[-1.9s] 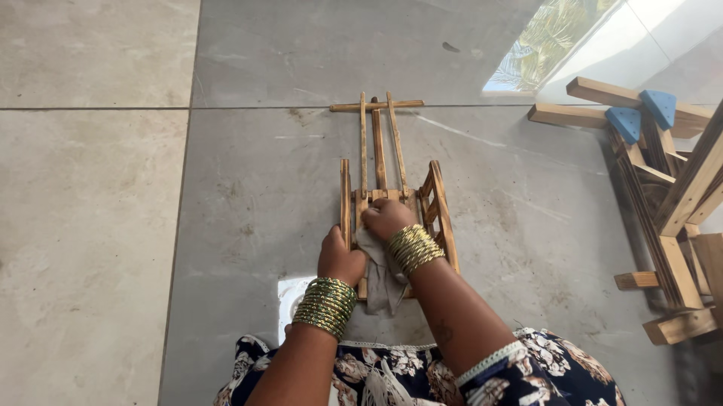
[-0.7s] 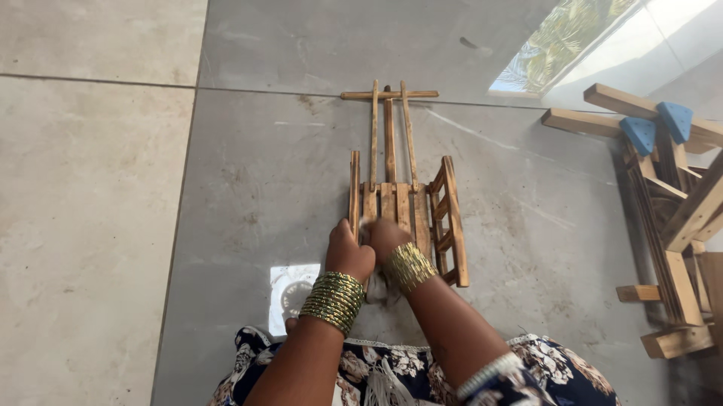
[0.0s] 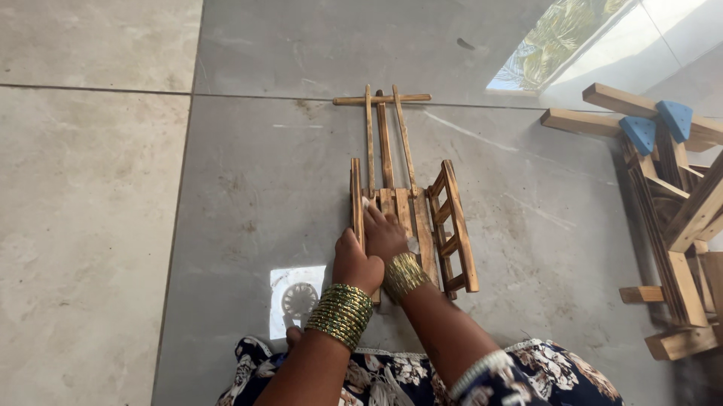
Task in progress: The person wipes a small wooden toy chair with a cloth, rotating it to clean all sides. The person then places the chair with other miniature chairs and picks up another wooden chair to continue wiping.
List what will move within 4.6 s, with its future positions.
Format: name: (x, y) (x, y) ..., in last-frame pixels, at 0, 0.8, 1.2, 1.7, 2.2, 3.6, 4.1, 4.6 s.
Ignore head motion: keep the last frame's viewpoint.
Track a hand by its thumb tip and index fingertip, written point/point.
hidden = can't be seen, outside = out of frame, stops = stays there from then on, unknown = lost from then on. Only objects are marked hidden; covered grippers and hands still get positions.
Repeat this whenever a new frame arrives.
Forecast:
small wooden toy cart: (398, 209) (404, 203) (403, 209) (405, 218) (401, 225) (390, 219) (389, 210) (388, 206)
light grey cloth: (378, 222) (393, 204) (415, 271) (362, 200) (373, 192) (380, 269) (389, 207) (429, 311)
left hand: (368, 256)/(349, 228) (376, 250)/(362, 229) (375, 250)/(357, 225) (384, 237)/(377, 242) (378, 241)/(369, 232) (376, 248)/(345, 222) (373, 264)/(343, 224) (365, 254)/(346, 225)
right hand: (357, 231)/(360, 205) (390, 189)/(396, 171) (392, 285)/(382, 265) (362, 201)/(353, 186) (359, 216)/(351, 213) (381, 299)/(371, 274) (372, 230)/(368, 203) (456, 297)/(447, 281)

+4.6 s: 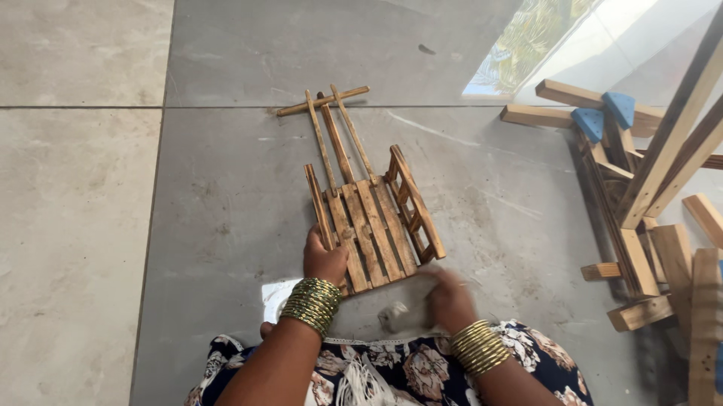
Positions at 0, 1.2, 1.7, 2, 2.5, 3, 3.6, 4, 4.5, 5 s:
small wooden toy cart: (360, 203) (366, 188) (384, 204) (360, 206) (359, 201) (366, 205) (376, 185) (375, 192) (363, 194) (353, 195)
light grey cloth: (409, 304) (397, 286) (397, 286) (347, 290) (395, 242) (359, 275) (336, 217) (381, 229) (361, 239) (413, 217)
left hand: (341, 250)/(321, 224) (323, 252)/(316, 218) (375, 281)/(372, 274) (311, 253)/(308, 236) (317, 250)/(314, 228) (322, 233)/(326, 225) (342, 228)/(345, 219) (344, 223)/(351, 224) (316, 222)/(329, 218) (283, 217)/(304, 215)
right hand: (430, 286)/(421, 272) (405, 263)/(408, 236) (371, 296)/(381, 263) (402, 283)/(385, 264) (424, 239)/(413, 222) (370, 301)/(360, 279) (349, 259)/(349, 226) (392, 259)/(397, 232) (362, 272)/(357, 247) (430, 228)/(429, 197)

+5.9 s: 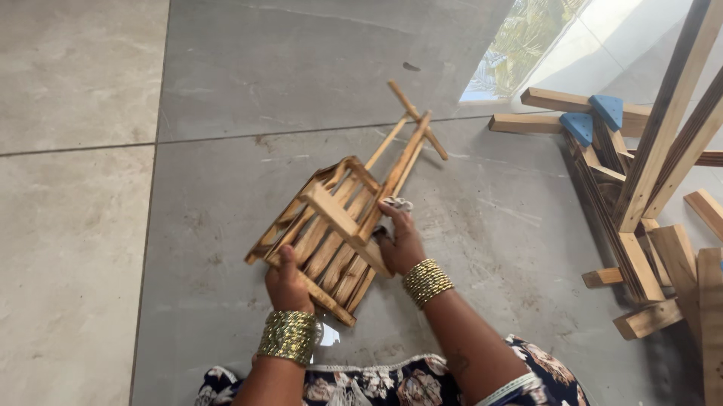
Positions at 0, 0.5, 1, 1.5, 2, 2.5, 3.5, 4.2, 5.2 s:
small wooden toy cart: (336, 220) (343, 217) (353, 223) (347, 223) (348, 223) (345, 223) (342, 223) (342, 224) (358, 225)
light grey cloth: (393, 214) (413, 205) (440, 291) (396, 235) (393, 246) (391, 249) (402, 237) (390, 261) (376, 252)
left hand: (283, 247)/(296, 247) (287, 241)/(302, 244) (292, 250)/(302, 242) (281, 248)/(291, 241) (278, 250)/(288, 240) (275, 248)/(286, 242) (272, 242)/(287, 248) (265, 252)/(281, 245) (308, 254)/(313, 244)
right hand: (381, 238)/(380, 208) (433, 226)/(432, 209) (430, 274)/(443, 274) (393, 260)/(383, 242) (389, 265)/(382, 240) (394, 253)/(390, 226) (406, 249)/(400, 234) (400, 261)/(386, 248) (394, 263)/(383, 241)

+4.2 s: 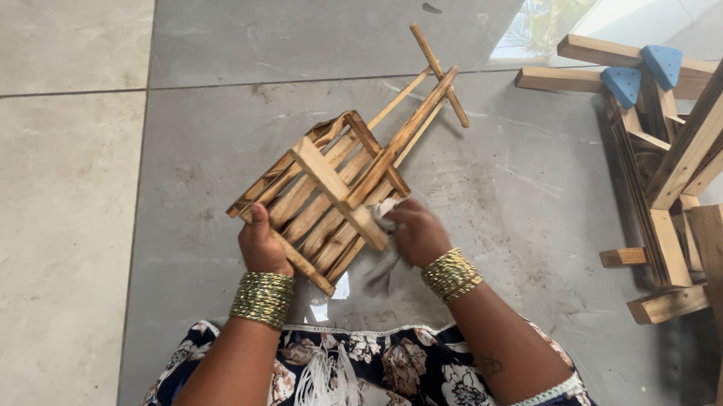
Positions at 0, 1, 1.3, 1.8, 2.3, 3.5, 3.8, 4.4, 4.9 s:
small wooden toy cart: (337, 184) (354, 185) (362, 185) (353, 185) (353, 185) (356, 187) (362, 188) stops
light grey cloth: (386, 226) (370, 215) (440, 184) (367, 223) (409, 196) (391, 199) (429, 188) (405, 186) (449, 159)
left hand: (252, 208)/(272, 202) (300, 213)/(306, 204) (301, 220)/(305, 202) (291, 200)/(296, 204) (292, 204)/(295, 205) (296, 209)/(295, 206) stops
right hand: (397, 226)/(383, 212) (389, 228)/(378, 204) (465, 184)/(466, 170) (354, 251)/(362, 220) (399, 216)/(415, 191) (400, 214)/(388, 199) (435, 214)/(427, 190) (419, 215)/(410, 187) (449, 196)/(460, 164)

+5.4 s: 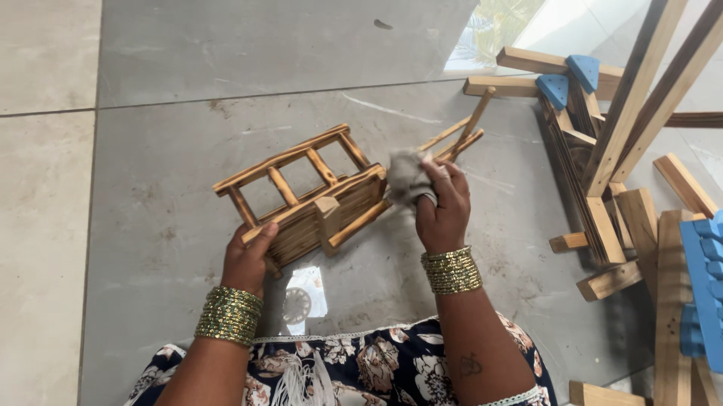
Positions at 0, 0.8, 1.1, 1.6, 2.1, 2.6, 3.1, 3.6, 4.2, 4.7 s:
small wooden toy cart: (332, 197) (380, 205) (398, 215) (381, 207) (376, 206) (392, 213) (368, 205) (365, 207) (336, 206) (326, 204)
light grey cloth: (408, 179) (385, 199) (423, 208) (431, 194) (399, 178) (439, 199) (474, 208) (416, 181) (393, 221) (404, 223)
left hand: (272, 226)/(273, 222) (337, 251)/(330, 239) (374, 282)/(363, 263) (355, 260)/(346, 255) (340, 251)/(331, 243) (358, 268)/(347, 256) (289, 224)/(298, 224) (292, 226)/(301, 225) (259, 213)/(250, 215) (248, 219)/(237, 219)
right hand: (426, 196)/(422, 169) (385, 222)/(382, 203) (361, 218)/(375, 177) (455, 190)/(447, 174) (435, 173)/(433, 165) (440, 180)/(452, 164) (514, 182)/(507, 180) (397, 206)/(401, 198) (382, 232)/(380, 217) (433, 235)/(428, 216)

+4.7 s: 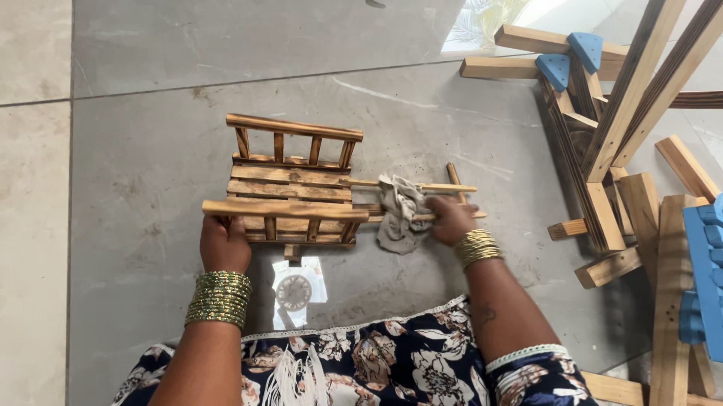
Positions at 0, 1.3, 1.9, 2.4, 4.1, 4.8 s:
small wooden toy cart: (320, 195) (311, 197) (300, 197) (296, 201) (307, 200) (307, 200)
light grey cloth: (401, 212) (421, 221) (459, 209) (360, 192) (458, 167) (408, 247)
left hand: (239, 213)/(227, 212) (340, 245)/(321, 235) (320, 245)/(290, 234) (327, 270)/(300, 242) (346, 268)/(317, 249) (342, 268)/(314, 241)
right hand: (431, 224)/(425, 205) (433, 237)/(429, 216) (489, 216)/(482, 202) (330, 203)/(337, 186) (488, 156)/(481, 140) (426, 227)/(412, 208)

